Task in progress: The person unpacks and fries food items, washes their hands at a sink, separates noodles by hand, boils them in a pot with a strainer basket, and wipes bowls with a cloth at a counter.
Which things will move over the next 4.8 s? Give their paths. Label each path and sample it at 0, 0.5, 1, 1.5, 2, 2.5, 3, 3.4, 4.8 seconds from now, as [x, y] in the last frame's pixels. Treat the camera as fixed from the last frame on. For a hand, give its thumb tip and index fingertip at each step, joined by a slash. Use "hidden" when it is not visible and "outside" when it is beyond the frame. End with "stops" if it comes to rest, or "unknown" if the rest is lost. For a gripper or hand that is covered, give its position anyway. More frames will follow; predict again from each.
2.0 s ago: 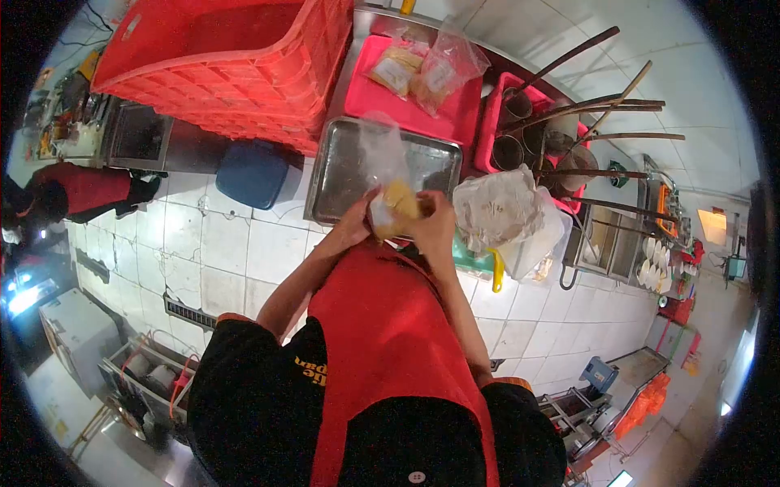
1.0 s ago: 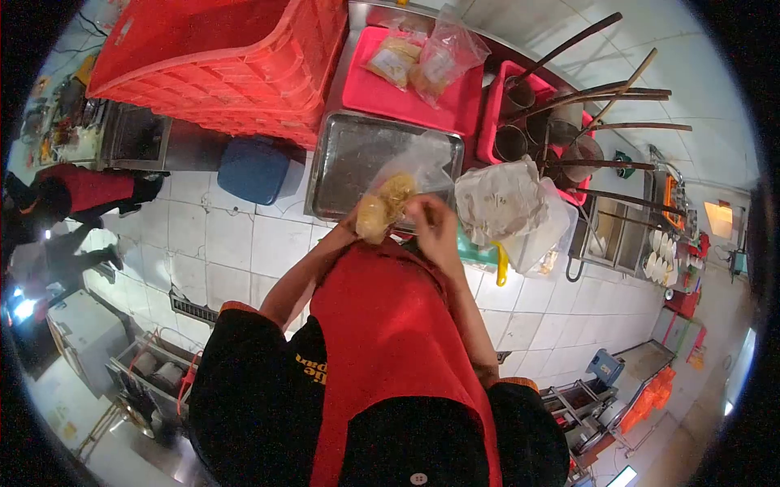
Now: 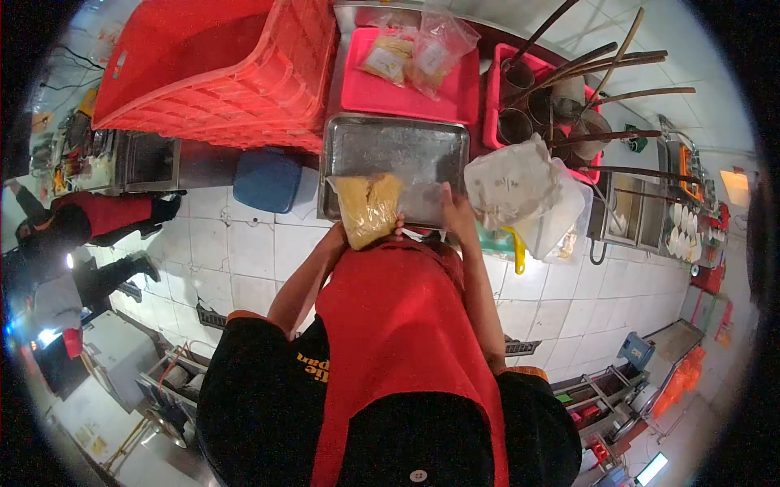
clear plastic bag of yellow noodles: [375, 207] [373, 201] [377, 200] [376, 205] [377, 207] [374, 207] [376, 203] [363, 196] [446, 87]
clump of yellow noodles: hidden hidden hidden hidden hidden hidden hidden [411, 189] [423, 178]
left hand: [372, 192]/[397, 206] [361, 189]/[381, 184] [355, 191]/[372, 190] [363, 199]/[375, 192] [361, 202]/[373, 201] [359, 199]/[374, 200] [356, 198]/[372, 197] [334, 192]/[351, 192] [423, 145]/[417, 140]
right hand: [438, 189]/[435, 204] [451, 183]/[447, 179] [429, 207]/[424, 202] [409, 208]/[407, 181] [422, 200]/[422, 187] [404, 207]/[408, 179] [404, 203]/[403, 184] [419, 198]/[423, 180] [430, 185]/[432, 178]

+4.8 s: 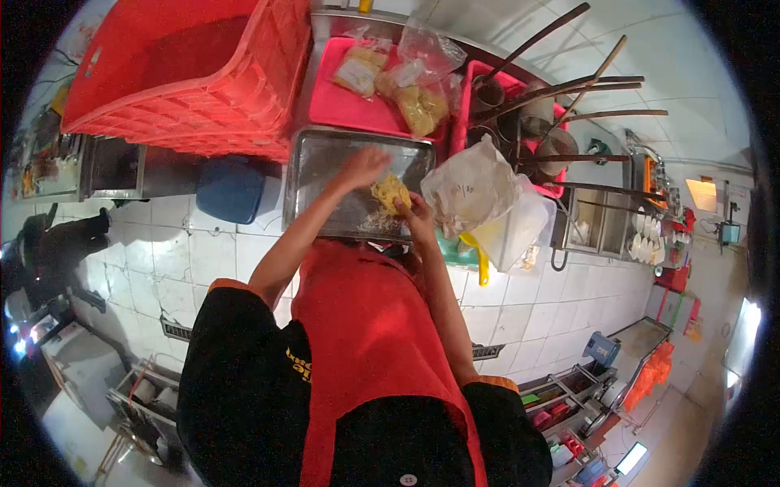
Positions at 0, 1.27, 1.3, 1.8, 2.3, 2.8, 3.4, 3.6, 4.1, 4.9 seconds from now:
clump of yellow noodles: [390, 194] [370, 185] [373, 187] [362, 190] [364, 199] [363, 196] [366, 199] [369, 197] [367, 197] [361, 206]
left hand: [391, 161]/[384, 155] [359, 191]/[362, 175] [360, 190]/[363, 175] [360, 192]/[360, 181] [360, 189]/[356, 182] [359, 190]/[361, 182] [355, 203]/[356, 180] [359, 204]/[360, 181] [361, 207]/[362, 183] [358, 209]/[360, 192]
right hand: [397, 201]/[398, 194] [382, 199]/[385, 193] [382, 199]/[386, 193] [380, 204]/[384, 195] [378, 196]/[381, 186] [374, 194]/[377, 187] [380, 203]/[382, 190] stops

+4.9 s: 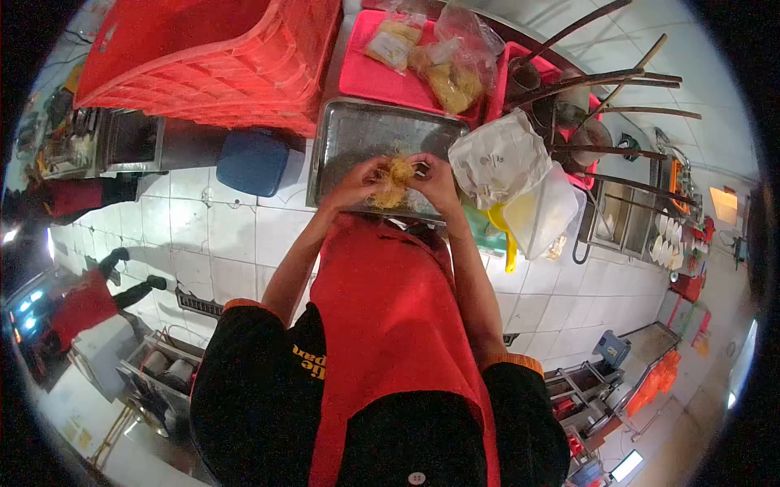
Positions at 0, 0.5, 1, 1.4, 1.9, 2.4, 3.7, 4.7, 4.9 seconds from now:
clump of yellow noodles: [392, 181] [389, 177] [390, 179] [394, 177] [395, 174] [392, 171] [397, 164] [405, 177] [408, 180]
left hand: [389, 184]/[391, 167] [380, 176]/[382, 170] [380, 182]/[383, 162] [381, 186]/[383, 171] [380, 184]/[381, 156] [369, 178]/[369, 152] [366, 168]/[374, 145] [387, 187]/[394, 150] [368, 182]/[375, 147]
right hand: [407, 177]/[409, 163] [405, 183]/[408, 174] [400, 181]/[400, 170] [403, 185]/[406, 167] [403, 189]/[408, 169] [403, 186]/[408, 165] [407, 186]/[417, 157] [408, 186]/[421, 163] [414, 201]/[424, 163]

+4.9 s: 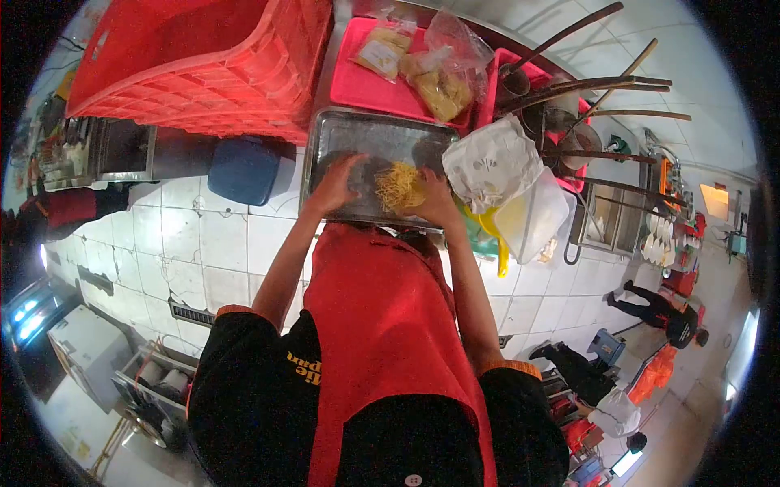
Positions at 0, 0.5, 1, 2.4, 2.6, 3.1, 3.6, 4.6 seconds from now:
clump of yellow noodles: [400, 187] [399, 187] [419, 193] [509, 133] [501, 131] [501, 131] [504, 137] [457, 270]
long-handled metal strainer basket: hidden hidden hidden hidden [510, 135] [510, 135] [514, 137] [471, 274]
white patterned cloth: [490, 164] [490, 164] [490, 164] [492, 192] [481, 207] [553, 240] [562, 231] [559, 228]
left hand: [360, 191]/[367, 155] [364, 185]/[374, 163] [363, 157]/[365, 150] [461, 199]/[462, 179] [446, 213]/[450, 188] [497, 182]/[501, 139] [551, 114]/[550, 115] [503, 269]/[495, 258]
right hand: [406, 209]/[416, 171] [404, 209]/[413, 169] [416, 197]/[422, 183] [512, 136]/[517, 124] [524, 153]/[528, 145] [574, 255]/[572, 254] [558, 261]/[555, 274] [586, 227]/[595, 215]

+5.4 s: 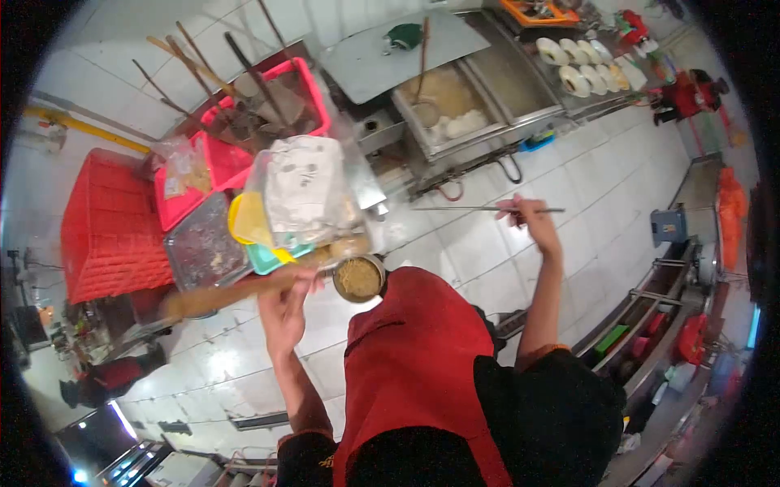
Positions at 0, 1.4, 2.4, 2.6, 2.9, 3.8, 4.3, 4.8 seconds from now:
clump of yellow noodles: [357, 279] [474, 94] [466, 91] [465, 91] [466, 90] [463, 90] stops
long-handled metal strainer basket: [358, 279] [488, 85] [481, 81] [482, 81] [483, 79] [479, 78] stops
long metal chopsticks: [490, 209] [508, 98] [502, 92] [500, 92] [505, 93] [486, 94] [488, 91] [487, 86]
left hand: [307, 277]/[312, 274] [497, 106]/[504, 101] [487, 102]/[491, 94] [486, 101]/[488, 94] [484, 98]/[487, 91] [476, 99]/[480, 92] stops
right hand: [518, 195]/[503, 206] [497, 96]/[492, 99] [491, 90]/[484, 93] [490, 90]/[483, 97] [494, 88]/[487, 96] [481, 94]/[478, 100] [482, 91]/[479, 95] [482, 87]/[479, 90]

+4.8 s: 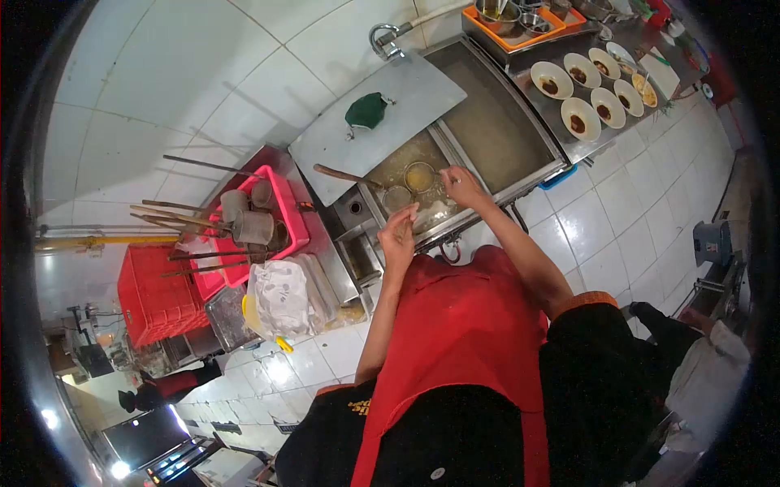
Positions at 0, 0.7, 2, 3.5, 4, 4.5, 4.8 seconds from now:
long metal chopsticks: [444, 178] [438, 180] [454, 181] [276, 275] hidden hidden hidden
left hand: [410, 217]/[414, 208] [407, 214]/[412, 210] [402, 196]/[405, 189] [412, 261]/[409, 243] [598, 281]/[608, 257] [522, 254]/[515, 253] [549, 246]/[541, 250]
right hand: [442, 176]/[442, 176] [440, 174]/[441, 174] [450, 177]/[453, 181] [451, 240]/[438, 234] [604, 269]/[579, 247] [671, 293]/[662, 284] [636, 319]/[632, 321]

